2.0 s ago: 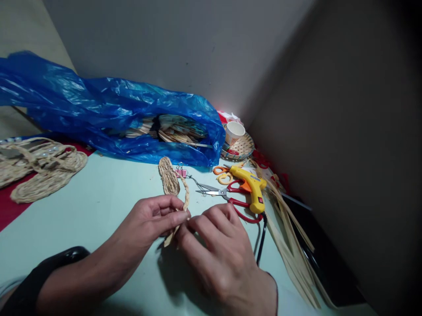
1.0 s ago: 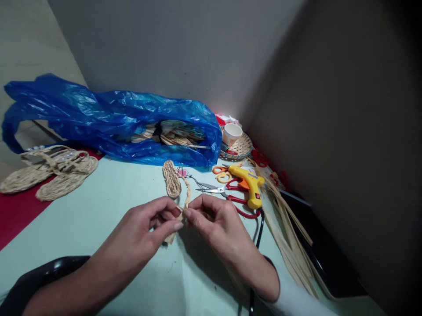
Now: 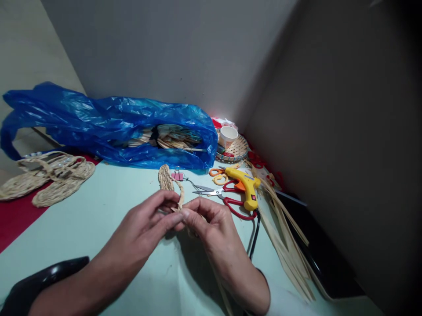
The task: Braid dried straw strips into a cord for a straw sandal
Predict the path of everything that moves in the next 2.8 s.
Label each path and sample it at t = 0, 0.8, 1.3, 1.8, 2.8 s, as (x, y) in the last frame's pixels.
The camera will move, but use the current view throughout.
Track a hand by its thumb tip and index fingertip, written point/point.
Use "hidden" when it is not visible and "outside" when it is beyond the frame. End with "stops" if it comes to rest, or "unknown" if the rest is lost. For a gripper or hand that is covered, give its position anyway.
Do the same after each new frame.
left hand: (187, 211)/(181, 212) (180, 210)/(175, 228) (183, 210)/(180, 220) (177, 209)/(173, 200) (162, 239)/(181, 241)
right hand: (179, 211)/(181, 224) (185, 219)/(183, 230) (164, 246)/(162, 243) (163, 223)/(176, 218) (171, 219)/(182, 221)

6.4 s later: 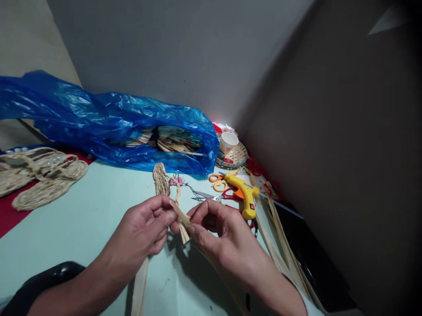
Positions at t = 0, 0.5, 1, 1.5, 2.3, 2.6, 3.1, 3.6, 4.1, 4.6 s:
braided straw cord with small woven sole: (170, 191) (173, 194) (176, 196) (176, 197) (173, 198) (171, 196) (176, 198) (178, 200) (177, 199) (179, 197)
dried straw strip: (204, 251) (191, 225) (190, 227) (188, 227) (154, 298) (147, 287) hidden hidden hidden hidden
left hand: (190, 210)/(178, 217) (190, 216)/(181, 220) (194, 223)/(182, 223) (187, 217)/(181, 224) (183, 217)/(173, 233) (183, 213)/(174, 225) (177, 216)/(179, 213) (171, 229)/(174, 240) (172, 256)/(185, 237) (194, 224)/(191, 223)
right hand: (187, 226)/(194, 231) (191, 226)/(188, 231) (190, 230)/(192, 236) (191, 232)/(194, 238) (172, 251)/(160, 247) (173, 237)/(169, 235) (176, 226)/(180, 237) (178, 226)/(185, 235) (180, 221)/(185, 231) (186, 213)/(191, 223)

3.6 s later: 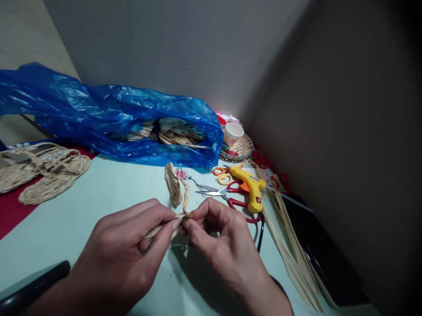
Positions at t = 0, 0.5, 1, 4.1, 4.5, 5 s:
braided straw cord with small woven sole: (181, 194) (181, 192) (182, 190) hidden hidden (166, 176)
dried straw strip: hidden hidden hidden (289, 255) (297, 266) (209, 250)
left hand: (174, 224)/(178, 234) (177, 250)/(189, 231) (199, 219)/(196, 218) unknown
right hand: (182, 221)/(189, 229) (183, 215)/(189, 226) (190, 207)/(195, 217) (286, 197)/(282, 202) (271, 184)/(267, 196) (189, 208)/(196, 215)

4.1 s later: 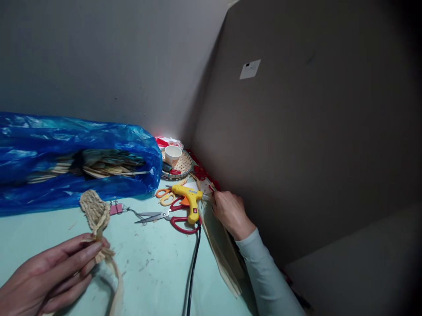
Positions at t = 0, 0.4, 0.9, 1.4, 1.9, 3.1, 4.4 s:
braided straw cord with small woven sole: hidden hidden (82, 221) (92, 225) (102, 223) (86, 230) (100, 228)
dried straw strip: (224, 250) (209, 259) (132, 285) (110, 300) (120, 297) hidden hidden
right hand: (217, 202)/(215, 207) (190, 199)/(191, 209) (111, 248)/(118, 253) (116, 255)/(119, 261) (125, 250)/(122, 258) (101, 268)/(89, 294) (104, 253)/(107, 270)

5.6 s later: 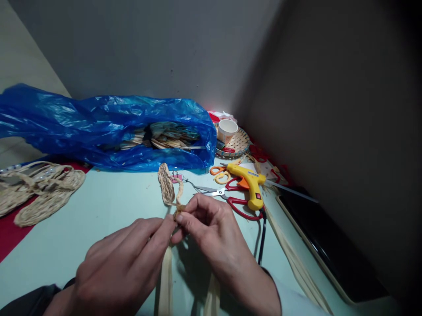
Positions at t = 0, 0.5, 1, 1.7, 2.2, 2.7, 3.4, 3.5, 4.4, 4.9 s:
braided straw cord with small woven sole: (175, 193) (177, 192) (177, 189) (169, 192) (173, 193) (172, 193) (164, 189) (167, 191) (174, 196) (174, 195)
left hand: (159, 237)/(179, 222) (159, 254)/(185, 228) (182, 246)/(187, 256) (186, 227)/(176, 231) (181, 216)/(179, 216) (178, 213)/(176, 226) (178, 208)/(172, 208) (176, 210)/(170, 202) (176, 218)/(174, 217) (172, 213)/(173, 229)
right hand: (175, 217)/(181, 223) (177, 213)/(184, 224) (184, 203)/(191, 213) (171, 216)/(179, 230) (181, 225)/(179, 228) (182, 223)/(179, 235) (163, 237)/(162, 234) (170, 220)/(171, 220) (171, 222)/(173, 234) (174, 214)/(180, 228)

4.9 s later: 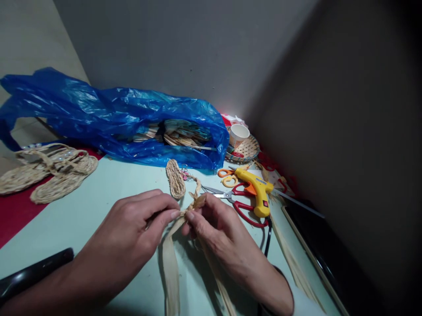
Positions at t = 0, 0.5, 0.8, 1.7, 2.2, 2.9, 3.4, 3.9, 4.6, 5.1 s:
braided straw cord with small woven sole: (187, 191) (189, 192) (190, 191) (190, 193) (191, 190) (184, 192) (183, 190) (183, 190) (167, 177) (172, 181)
left hand: (184, 209)/(183, 224) (193, 210)/(177, 220) (191, 216)/(182, 223) (177, 250)/(193, 231) (187, 249)/(203, 236) unknown
right hand: (186, 210)/(190, 225) (187, 211)/(195, 224) (190, 205)/(199, 217) (189, 207)/(194, 219) (193, 202)/(201, 213) (184, 213)/(194, 227) (184, 215)/(195, 231) (185, 212)/(188, 218) (182, 220)/(188, 226) (192, 212)/(190, 226)

